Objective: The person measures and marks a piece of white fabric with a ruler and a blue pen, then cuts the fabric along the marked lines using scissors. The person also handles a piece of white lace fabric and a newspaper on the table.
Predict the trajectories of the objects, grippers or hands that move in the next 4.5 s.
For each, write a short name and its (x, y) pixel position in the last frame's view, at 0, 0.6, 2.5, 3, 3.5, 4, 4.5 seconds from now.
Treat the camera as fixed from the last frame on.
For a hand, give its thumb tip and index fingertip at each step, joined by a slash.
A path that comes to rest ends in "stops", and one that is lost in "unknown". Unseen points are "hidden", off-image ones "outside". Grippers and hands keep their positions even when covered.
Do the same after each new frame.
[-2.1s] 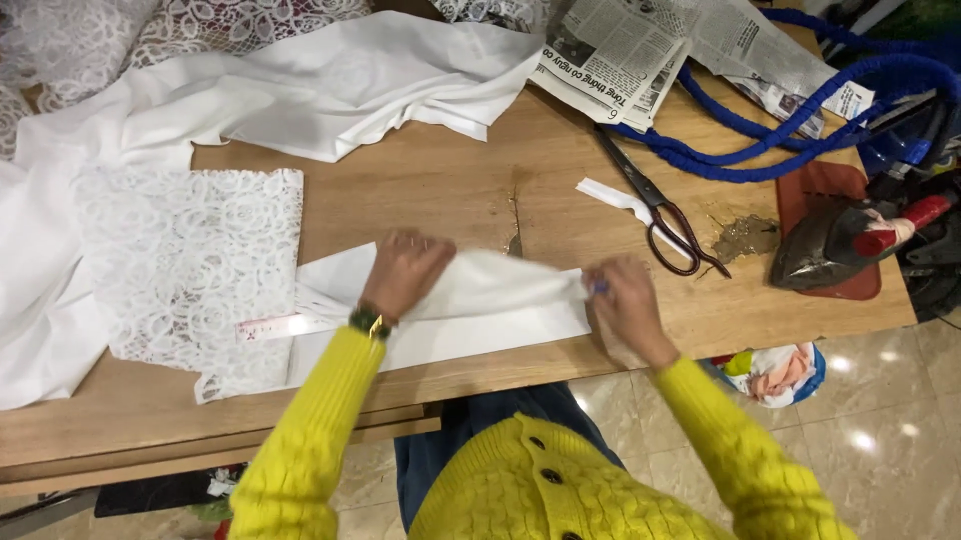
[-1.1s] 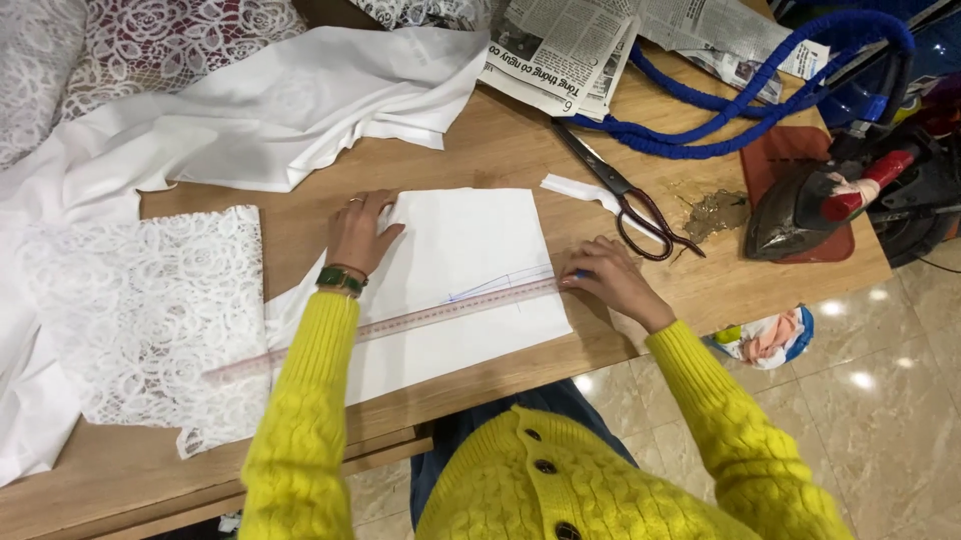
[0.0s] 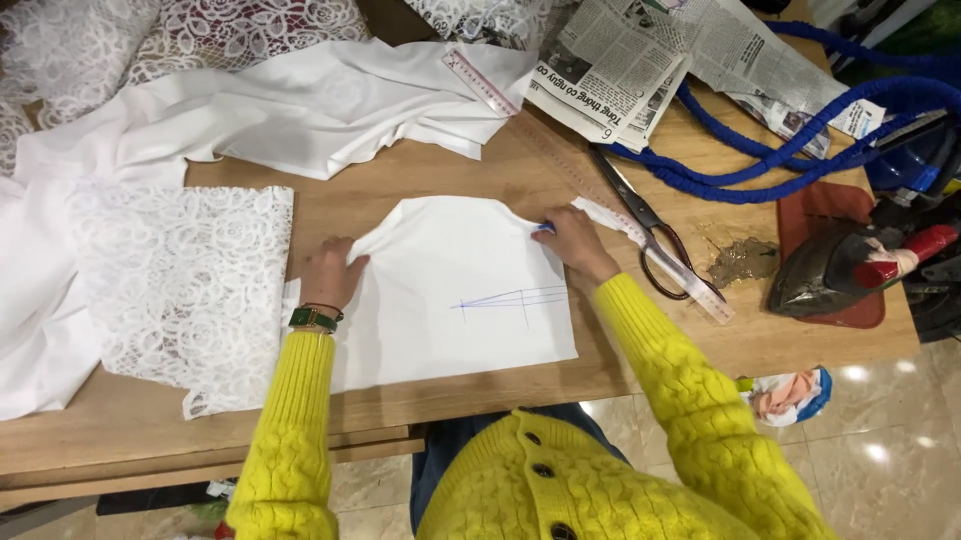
white fabric piece with blue markings: (443, 293) (449, 281) (438, 323) (419, 321) (463, 326) stops
clear ruler with red markings: (586, 183) (586, 183) (586, 183) (586, 183) (594, 202) (514, 348) (414, 269)
blue pen: (545, 228) (584, 325) hidden hidden (666, 223) (609, 344) (644, 331)
left hand: (368, 255)/(353, 248) (360, 344)/(362, 336) (411, 468)/(398, 457) (406, 466)/(392, 454) (440, 434)/(430, 426) (535, 345)/(528, 321) (456, 356)/(468, 366)
right hand: (537, 237)/(541, 231) (574, 314)/(570, 307) unknown

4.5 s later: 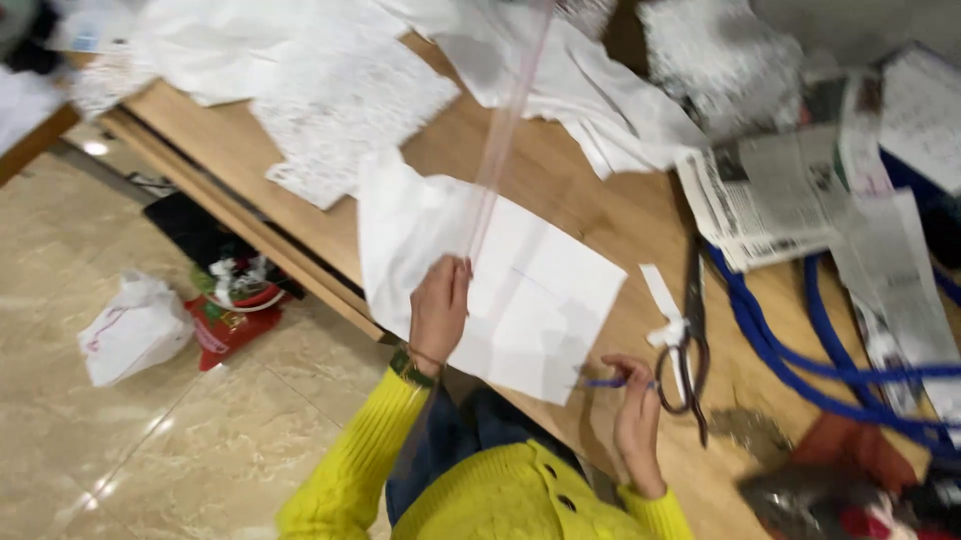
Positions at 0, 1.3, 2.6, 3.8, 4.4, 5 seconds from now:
clear ruler with red markings: (495, 165) (571, 291) (567, 293) (479, 235) (484, 216) (480, 215)
blue pen: (616, 382) (597, 310) (602, 367) (593, 352) (583, 314) (572, 274)
left hand: (465, 270)/(466, 287) (526, 355)/(529, 321) (531, 354)/(530, 319) (410, 205)/(411, 201) (416, 203)/(405, 203) (419, 197)/(411, 195)
right hand: (643, 368)/(605, 362) (604, 311)/(591, 300) (609, 365)/(588, 361) (584, 358)/(593, 329) (614, 316)/(609, 297) (584, 278)/(570, 272)

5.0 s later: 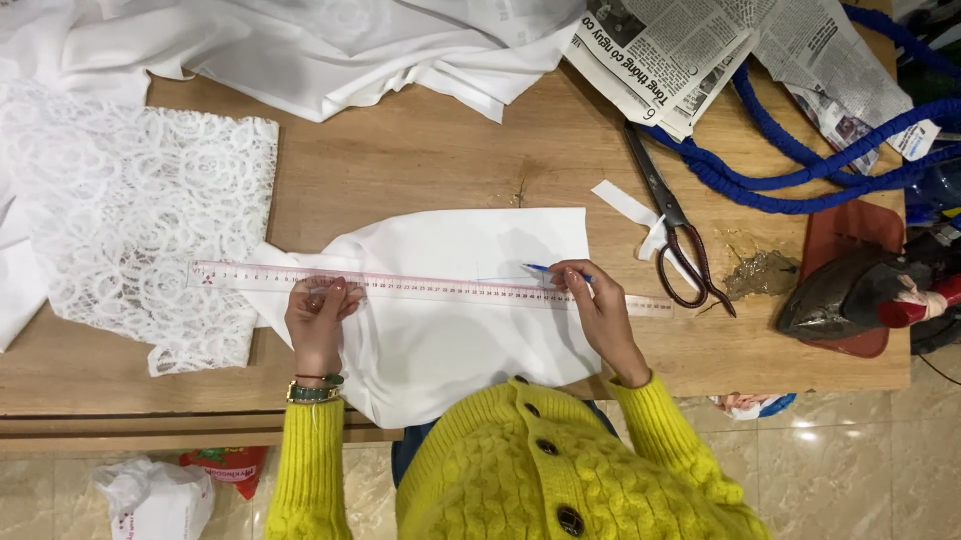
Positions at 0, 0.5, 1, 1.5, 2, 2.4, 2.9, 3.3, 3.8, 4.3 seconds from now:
clear ruler with red markings: (432, 289) (430, 287) (430, 288) (432, 288) (433, 293) (421, 301) (415, 303) (414, 304) (411, 304) (411, 295)
blue pen: (556, 272) (573, 274) (518, 281) (542, 285) (613, 279) (605, 276) (626, 268) (610, 269) (626, 263) (613, 267)
left hand: (340, 280)/(331, 282) (335, 282)/(326, 287) (337, 279)/(328, 285) (339, 279)/(328, 286) (335, 291)/(324, 298) (330, 302)/(319, 306) (319, 307)/(311, 309) (321, 311)/(313, 315) (319, 313)/(313, 312) (319, 301)/(311, 302)
right hand: (570, 270)/(552, 269) (586, 272)/(568, 272) (526, 280)/(512, 279) (547, 289)/(537, 288) (624, 276)/(610, 279) (612, 273)/(599, 277) (639, 262)/(623, 265) (620, 264)/(604, 269) (642, 255)/(623, 260) (627, 260)/(610, 266)

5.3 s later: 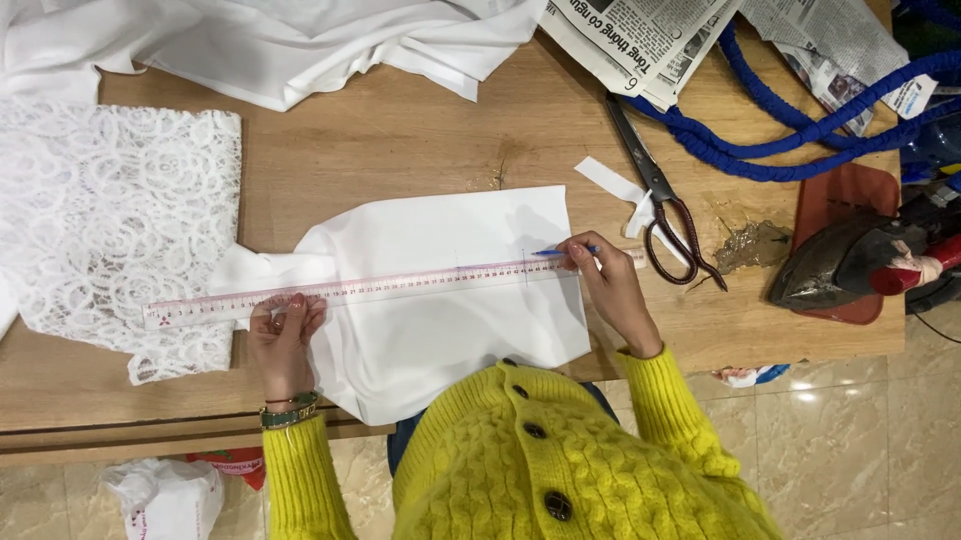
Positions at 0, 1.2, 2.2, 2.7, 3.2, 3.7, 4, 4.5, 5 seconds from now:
clear ruler with red markings: (396, 285) (398, 286) (392, 294) (392, 294) (391, 293) (388, 286) (386, 289) (381, 298) (381, 296)
blue pen: (563, 252) (642, 247) (596, 254) (558, 266) (607, 261) (609, 248) (567, 249) (551, 250) (533, 252)
left hand: (297, 299)/(289, 301) (297, 299)/(290, 301) (293, 307)/(286, 307) (294, 304)/(286, 308) (294, 303)/(287, 307) (283, 305)/(277, 304) (284, 309)/(277, 311) stops
right hand: (573, 245)/(560, 251) (657, 242)/(640, 245) (605, 246)/(591, 254) (567, 259)/(557, 267) (613, 260)/(603, 261) (620, 244)/(605, 248) (575, 242)/(563, 248) (559, 240)/(548, 249) (542, 241)/(532, 251)

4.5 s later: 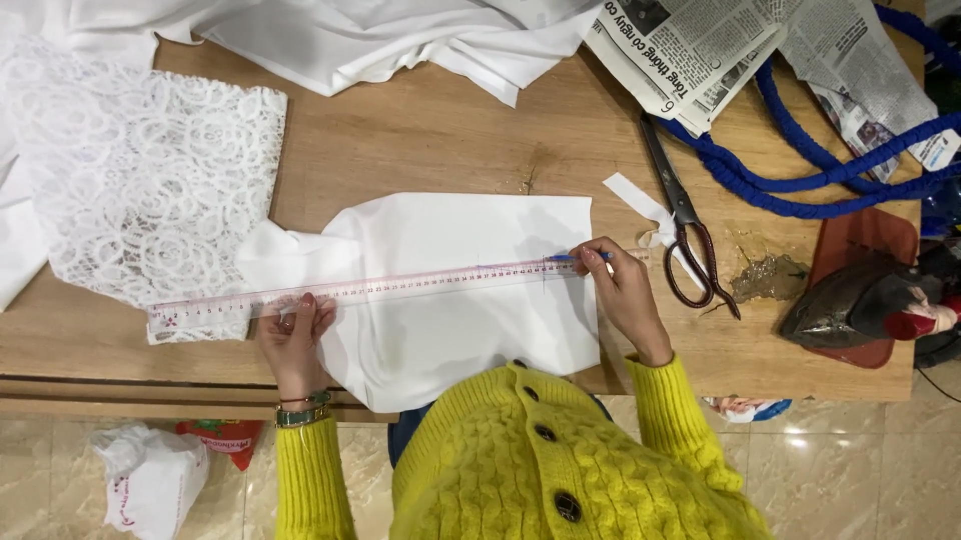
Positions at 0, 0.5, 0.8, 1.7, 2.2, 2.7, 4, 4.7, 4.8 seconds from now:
clear ruler with red markings: (404, 287) (402, 284) (402, 285) (403, 286) (408, 284) (409, 276) (410, 270) (420, 275) (419, 290)
blue pen: (575, 258) (558, 257) (557, 257) (505, 262) (612, 252) (634, 260) (579, 257) (607, 283) (611, 286)
left hand: (307, 296)/(296, 301) (307, 292)/(297, 295) (307, 293)/(298, 296) (309, 294)/(298, 300) (310, 293)/(299, 301) (302, 280)/(293, 282) (312, 270)/(301, 275) (302, 280)/(296, 278) (304, 288)/(298, 285)
right hand: (585, 249)/(572, 256) (569, 248)/(556, 257) (566, 248)/(554, 255) (510, 257)/(502, 265) (621, 251)/(607, 254) (648, 255)/(632, 259) (585, 250)/(575, 258) (679, 279)/(664, 275) (633, 299)/(620, 292)

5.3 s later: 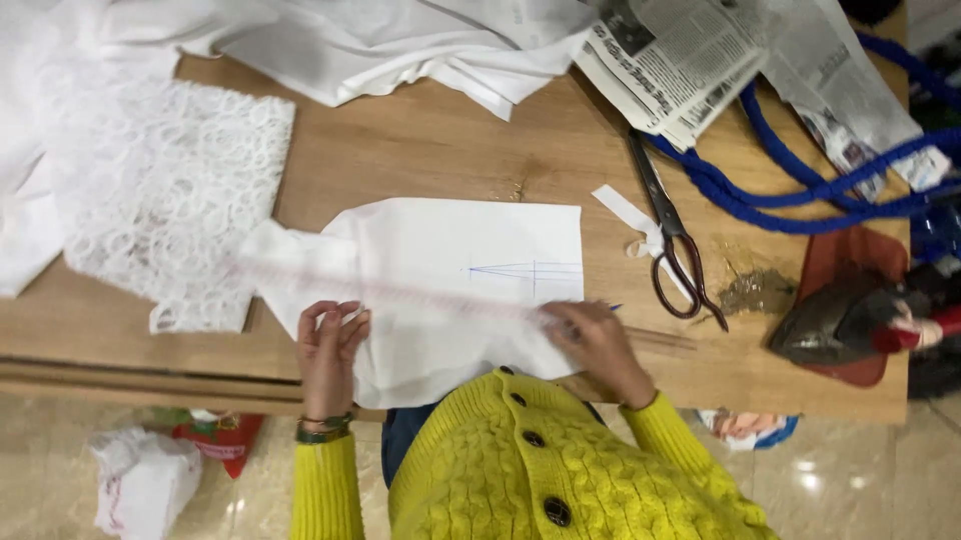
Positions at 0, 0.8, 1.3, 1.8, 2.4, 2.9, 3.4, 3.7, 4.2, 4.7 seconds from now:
white fabric piece with blue markings: (443, 295) (439, 294) (553, 264) (502, 271) (442, 299) (420, 266) (411, 232) outside (689, 5) (689, 5)
clear ruler with red markings: (451, 305) (594, 197) (594, 197) (594, 197) (594, 197) (594, 197) (594, 197) (594, 197) (606, 170) (598, 235)
blue pen: (608, 309) (626, 284) (701, 246) (593, 304) (509, 330) (525, 253) (581, 228) (617, 212) (678, 185) hidden
folded white lace piece: (180, 198) (180, 198) (180, 198) (180, 198) (271, 218) (357, 215) (344, 178) outside outside outside
left hand: (340, 316)/(334, 311) (439, 419)/(431, 415) (396, 444)/(389, 436) (254, 431)/(242, 422) (344, 317)/(348, 294) (369, 336)/(372, 316) (306, 311)/(283, 298) stops
right hand: (548, 333)/(542, 308) (543, 301)/(558, 260) (668, 225)/(680, 224) (498, 278)/(546, 242) (468, 315)/(477, 330) (440, 250)/(472, 206) (411, 180)/(414, 139) outside (606, 162)/(621, 140) (588, 219)/(591, 188)

